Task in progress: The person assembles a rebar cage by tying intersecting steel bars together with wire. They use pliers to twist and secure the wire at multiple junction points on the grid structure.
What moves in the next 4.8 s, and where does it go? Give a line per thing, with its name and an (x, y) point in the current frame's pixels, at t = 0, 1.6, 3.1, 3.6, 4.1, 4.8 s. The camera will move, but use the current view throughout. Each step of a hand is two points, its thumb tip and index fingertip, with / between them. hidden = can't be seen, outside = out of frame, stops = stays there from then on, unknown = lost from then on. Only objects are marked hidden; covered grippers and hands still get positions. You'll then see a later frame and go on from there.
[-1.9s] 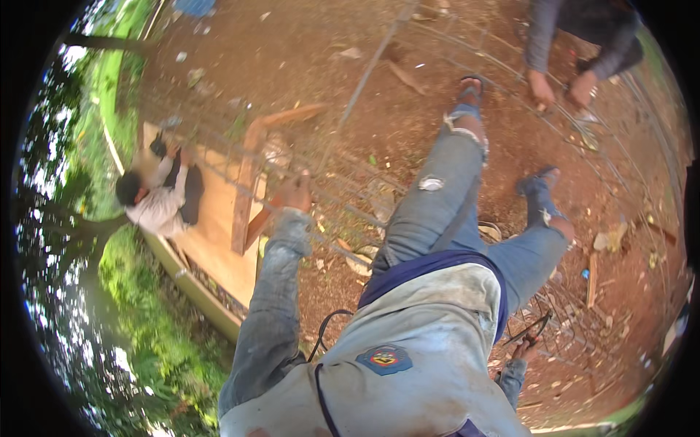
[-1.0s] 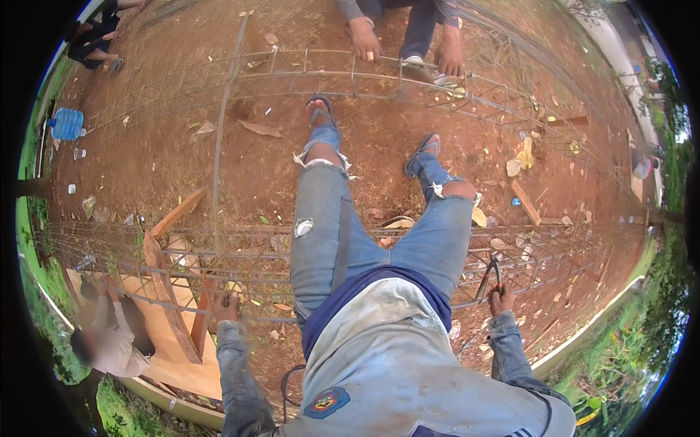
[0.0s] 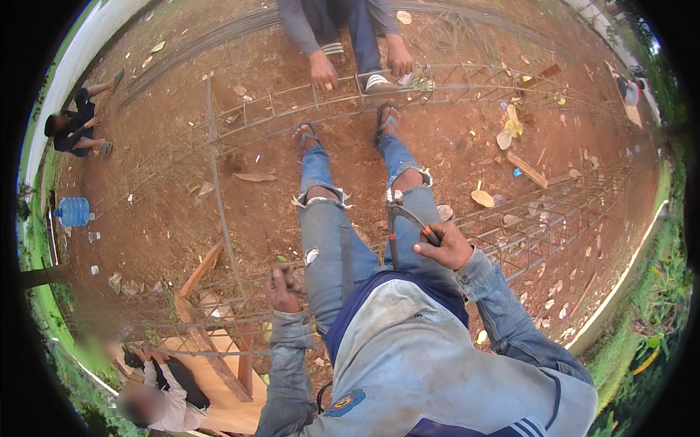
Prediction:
bundle of tie wire: hidden (384, 176) hidden (364, 121) (369, 122) (371, 130)
left hand: (278, 271)/(287, 271) (350, 108)/(344, 99) (361, 97)/(363, 92) (366, 105)/(354, 89) (362, 110)/(352, 96) (356, 104)/(358, 106)
right hand: (416, 251)/(424, 248) (384, 172)/(385, 172) (363, 103)/(360, 102) (363, 109)/(361, 107) (367, 107)/(364, 104) (367, 118)/(365, 116)

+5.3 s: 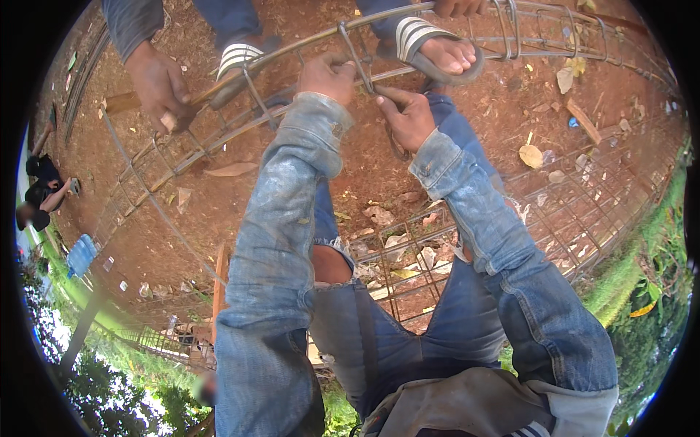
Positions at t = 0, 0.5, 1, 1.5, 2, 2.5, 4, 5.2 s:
bundle of tie wire: (392, 133) (392, 133) (394, 136) (393, 142) (384, 120) (373, 124) (339, 104) (349, 115)
left hand: (351, 64)/(342, 63) (350, 65)/(343, 63) (346, 59)/(340, 60) (379, 117)/(374, 103) (374, 108)/(373, 105) (366, 105)/(372, 105) (330, 93)/(333, 91) (368, 111)/(354, 110)
right hand: (381, 99)/(377, 88) (381, 101)/(375, 91) (381, 100)/(375, 90) (382, 102)/(374, 95) (387, 113)/(379, 105) (379, 137)/(378, 120) (597, 245)/(599, 238) (520, 199)/(523, 191)

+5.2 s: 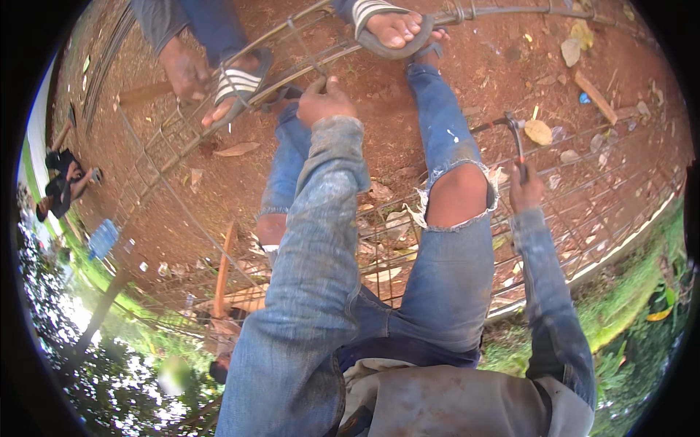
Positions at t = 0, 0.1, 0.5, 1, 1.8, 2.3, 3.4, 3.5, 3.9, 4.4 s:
steel pliers with black and orange handles: (515, 140) (537, 142) (393, 102) (361, 97) (360, 106) (358, 109) (352, 88) (364, 94) (379, 101) (381, 102)
bundle of tie wire: (316, 86) (320, 85) (338, 103) (346, 122) hidden hidden hidden hidden (351, 111) hidden
left hand: (333, 81)/(322, 82) (335, 79)/(325, 80) (337, 81)/(343, 76) (387, 128)/(360, 110) (377, 112)/(392, 117) (350, 82)/(385, 84) (344, 55)/(361, 51) (353, 69)/(371, 64) (398, 117)/(397, 112) (390, 117)/(384, 107)
right hand: (514, 169)/(518, 161) (536, 187)/(540, 173) (423, 133)/(427, 122) (386, 127)/(392, 117) (381, 174)/(408, 137) (371, 134)/(379, 145) (333, 75)/(356, 107) (359, 109)/(376, 124) (399, 162)/(413, 136) (394, 152)/(396, 132)

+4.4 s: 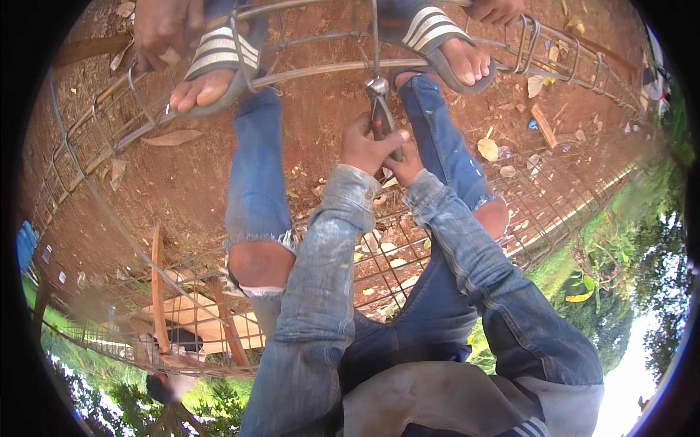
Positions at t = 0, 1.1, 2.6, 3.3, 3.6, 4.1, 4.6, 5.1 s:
steel pliers with black and orange handles: (380, 110) (368, 107) (367, 113) (368, 111) (354, 100) (344, 96) (363, 116) (364, 126)
left hand: (399, 134)/(389, 119) (398, 122)/(384, 108) (398, 131)/(386, 129) (396, 130)/(387, 130) (387, 98)/(377, 96) (375, 99)/(362, 94) (381, 136)/(386, 120) (401, 160)/(402, 149)
right hand: (378, 164)/(379, 142) (365, 146)/(370, 125) (380, 181)/(381, 151) (387, 166)/(395, 149) (364, 118)/(372, 105) (342, 124)/(353, 107) (356, 162)/(361, 146) (376, 200)/(387, 168)

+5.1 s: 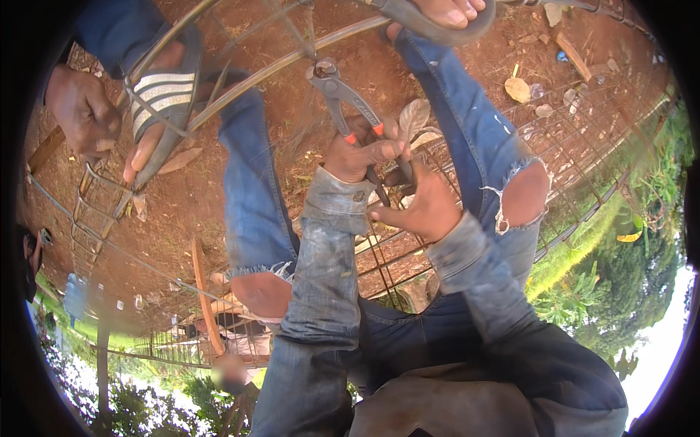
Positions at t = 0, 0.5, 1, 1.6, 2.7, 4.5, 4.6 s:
steel pliers with black and orange handles: (348, 109) (353, 93) (354, 100) (452, 221) (508, 283) (605, 265) (607, 261)
bundle of tie wire: hidden hidden hidden (380, 272) (443, 377) (451, 390) (444, 388)
left hand: (398, 144)/(398, 129) (406, 110)/(397, 105) (394, 110)/(390, 105) (386, 273)/(396, 231) (450, 385)/(463, 375) (452, 396)/(458, 379) (445, 394)/(453, 376)
right hand: (383, 191)/(393, 148) (392, 154)/(430, 115) (387, 181)/(396, 146) (475, 269)/(493, 242) (515, 297)/(520, 305) (581, 286)/(580, 276) (585, 282)/(581, 272)

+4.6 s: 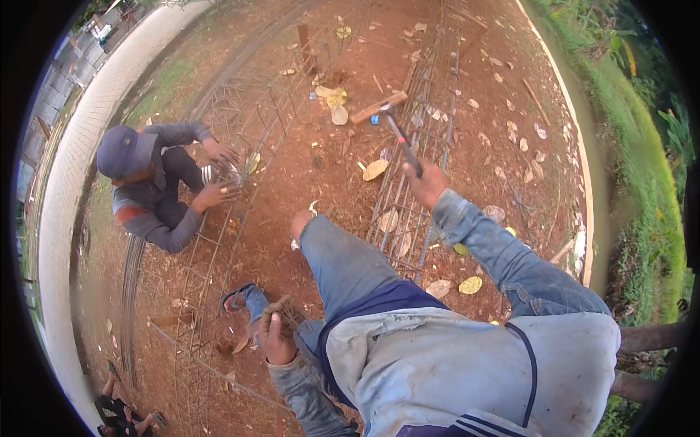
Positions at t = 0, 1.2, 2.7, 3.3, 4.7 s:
steel pliers with black and orange handles: (400, 137) (413, 165) stops
bundle of tie wire: (278, 310) (300, 285) (311, 277) (290, 333) (249, 339)
left hand: (274, 311)/(282, 301) (294, 295)/(301, 288) (247, 320)/(253, 315) (237, 340)/(242, 334) (205, 360)/(205, 349)
right hand: (408, 166)/(412, 167) (310, 297)/(308, 282) (299, 258)/(295, 263) (293, 334)/(284, 332) (260, 342)/(260, 341)

